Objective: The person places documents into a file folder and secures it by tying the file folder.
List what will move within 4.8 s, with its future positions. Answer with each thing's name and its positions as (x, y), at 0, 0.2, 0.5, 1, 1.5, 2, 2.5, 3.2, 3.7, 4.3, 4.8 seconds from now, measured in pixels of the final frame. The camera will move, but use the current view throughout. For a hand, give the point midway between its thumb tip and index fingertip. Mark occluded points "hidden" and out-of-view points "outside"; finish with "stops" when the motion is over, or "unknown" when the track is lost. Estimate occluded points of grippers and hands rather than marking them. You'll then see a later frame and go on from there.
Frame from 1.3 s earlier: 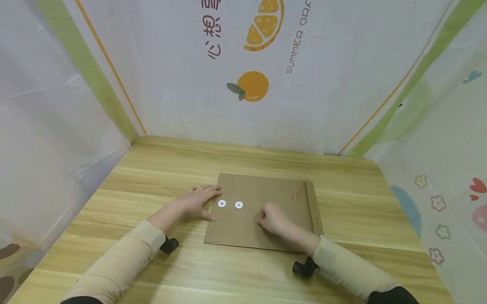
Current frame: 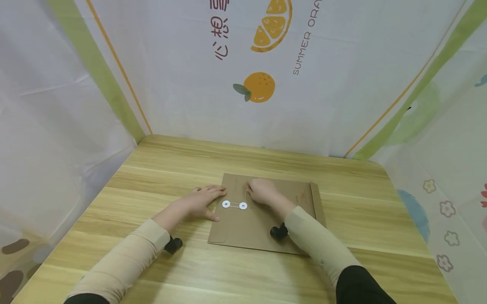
thin white folder string: (247, 197) (243, 196) (241, 197) (236, 196) (235, 196) (235, 196) (235, 197) (236, 199) (232, 201) stops
left hand: (219, 206) (219, 206) (219, 206) (219, 206) (219, 206) (221, 205) (229, 195) (228, 196) (217, 201) (213, 206) (219, 209)
right hand: (245, 192) (239, 192) (234, 192) (228, 192) (236, 188) (237, 192) stops

